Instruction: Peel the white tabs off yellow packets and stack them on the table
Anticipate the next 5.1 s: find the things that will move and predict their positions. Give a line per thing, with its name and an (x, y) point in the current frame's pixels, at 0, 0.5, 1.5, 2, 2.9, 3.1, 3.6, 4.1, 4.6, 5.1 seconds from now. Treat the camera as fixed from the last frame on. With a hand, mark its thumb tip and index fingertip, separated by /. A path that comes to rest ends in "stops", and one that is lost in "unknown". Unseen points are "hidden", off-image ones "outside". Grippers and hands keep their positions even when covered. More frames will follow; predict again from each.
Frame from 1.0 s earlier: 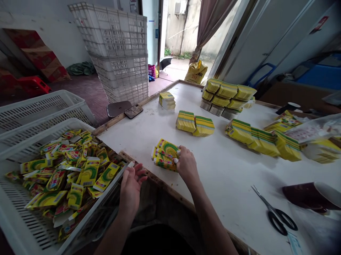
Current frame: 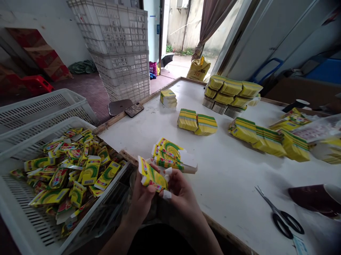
yellow-green packet: (153, 176) (154, 182) (174, 197) (166, 194) (107, 161) (92, 171) stops
yellow-green packet: (172, 150) (172, 150) (172, 150) (172, 150) (172, 150) (170, 150) (162, 158) (151, 180) (160, 177) (164, 196)
left hand: (155, 185)/(153, 168) (146, 175)/(149, 173) (173, 208)/(171, 179) (169, 198)/(166, 175) (117, 166)/(124, 161) (126, 164)/(131, 163) (137, 177)/(144, 162) (143, 190)/(152, 174) (152, 178)/(157, 174) (169, 223)/(168, 176)
right hand: (157, 194)/(163, 174) (163, 188)/(162, 185) (173, 184)/(171, 171) (169, 191)/(160, 175) (175, 169)/(176, 156) (183, 160)/(177, 150) (170, 174)/(174, 159) (158, 195)/(162, 181) (164, 189)/(166, 185) (170, 202)/(165, 201)

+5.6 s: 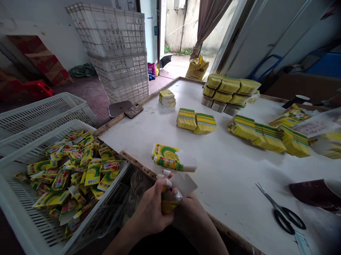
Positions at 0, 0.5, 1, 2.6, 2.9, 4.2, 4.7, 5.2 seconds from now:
yellow-green packet: (172, 195) (164, 184) (162, 185) hidden hidden hidden hidden hidden
yellow-green packet: (168, 154) (168, 154) (168, 154) (137, 180) (156, 175) (166, 186) (163, 186) (110, 160)
left hand: (170, 208)/(171, 185) (162, 193)/(161, 174) (163, 194)/(161, 175) (128, 180)/(143, 170) unknown
right hand: (174, 188)/(161, 174) (173, 188)/(165, 171) (166, 192)/(163, 180) (140, 210)/(147, 188) (158, 189)/(160, 181) (167, 193)/(164, 172) (172, 195)/(166, 186) (178, 170)/(181, 155)

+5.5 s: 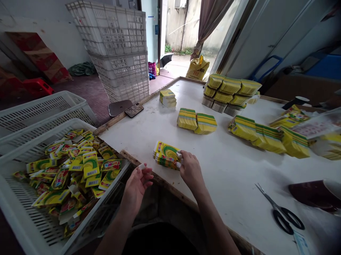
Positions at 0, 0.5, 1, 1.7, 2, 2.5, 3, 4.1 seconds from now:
yellow-green packet: (169, 151) (152, 171) (163, 175) (164, 174) (166, 184) (174, 188) (173, 184) (164, 184)
left hand: (142, 168)/(146, 164) (140, 174)/(152, 165) (149, 174)/(161, 167) (156, 173)/(157, 171) (152, 178)/(156, 166) (175, 204)/(167, 173) (171, 197)/(167, 174) (163, 195)/(164, 176)
right hand: (182, 163)/(177, 153) (168, 182)/(170, 164) (166, 190)/(166, 175) (169, 184)/(169, 184) (182, 187)/(175, 189) (182, 184)/(181, 167) (185, 179)/(170, 174) (173, 192)/(165, 178)

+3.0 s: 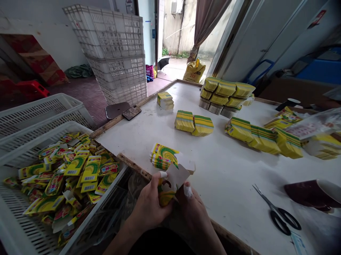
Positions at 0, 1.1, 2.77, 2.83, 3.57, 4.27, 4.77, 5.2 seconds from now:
yellow-green packet: (170, 187) (162, 187) hidden hidden hidden hidden hidden hidden
yellow-green packet: (167, 154) (167, 154) (137, 184) (136, 184) (158, 173) (161, 196) (165, 193) (164, 187)
left hand: (169, 200)/(165, 176) (161, 198)/(162, 178) (127, 176)/(143, 173) (127, 176)/(143, 176) (152, 175)/(152, 174) (171, 206)/(169, 181) (169, 206)/(169, 183) (161, 196)/(162, 177)
right hand: (183, 182)/(168, 176) (171, 195)/(163, 181) (146, 205)/(152, 186) (142, 213)/(150, 189) (166, 182)/(162, 180) (178, 195)/(179, 173) (167, 194)/(164, 172) (172, 193)/(164, 179)

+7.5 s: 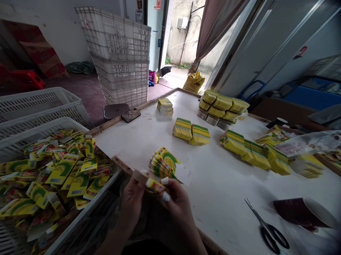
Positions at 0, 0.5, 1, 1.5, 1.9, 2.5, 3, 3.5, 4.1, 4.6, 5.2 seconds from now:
yellow-green packet: (152, 184) (160, 199) (164, 204) (157, 192) (158, 190) hidden hidden hidden hidden hidden hidden
yellow-green packet: (168, 159) (168, 159) (168, 159) (168, 159) (168, 159) (167, 159) (169, 157) (169, 156) (172, 156) (175, 156) (176, 156)
white plastic basket of packets: (53, 186) (53, 186) (53, 186) (53, 186) (53, 186) (53, 186) (53, 186) (53, 186) (34, 193) (43, 188) (45, 187)
left hand: (143, 182)/(147, 174) (162, 219)/(162, 185) (163, 214)/(165, 190) (156, 200)/(155, 183) (158, 201)/(158, 182) (116, 163)/(102, 157) (92, 160)/(80, 157) (75, 172)/(70, 170) (91, 207)/(92, 206) (87, 207)/(87, 208) (87, 209)/(88, 203)
right hand: (157, 193)/(158, 185) (170, 200)/(167, 191) (163, 198)/(159, 180) (164, 198)/(157, 181) (162, 202)/(161, 184) (179, 171)/(175, 159) (176, 169)/(176, 159) (176, 168)/(177, 158) (178, 168)/(181, 158) (178, 168)/(183, 157) (180, 169)/(186, 158)

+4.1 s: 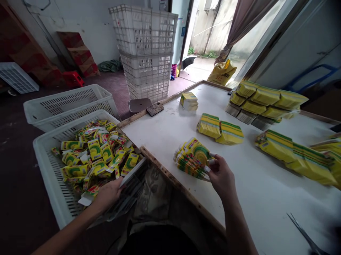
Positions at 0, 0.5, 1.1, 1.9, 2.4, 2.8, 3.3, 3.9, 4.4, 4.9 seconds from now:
yellow-green packet: (200, 152) (204, 153) (205, 152) (167, 178) (184, 177) (183, 191) (194, 200) (184, 185) (183, 185) hidden
white plastic basket of packets: (90, 166) (93, 164) (93, 163) (99, 164) stops
left hand: (123, 186)/(124, 185) (121, 186)/(120, 186) (121, 187)/(121, 183) (159, 166)/(172, 172) (179, 172)/(181, 171) (186, 214)/(184, 173) (186, 211)/(193, 184) (180, 193)/(178, 172) (181, 195)/(179, 177) (148, 157)/(141, 154)
right hand: (206, 165)/(210, 155) (207, 166)/(213, 155) (209, 166)/(216, 157) (175, 202)/(177, 185) (191, 186)/(187, 183) (194, 197)/(186, 194) (193, 189)/(185, 176) (191, 191)/(185, 173) (186, 196)/(186, 179) (205, 171)/(201, 159)

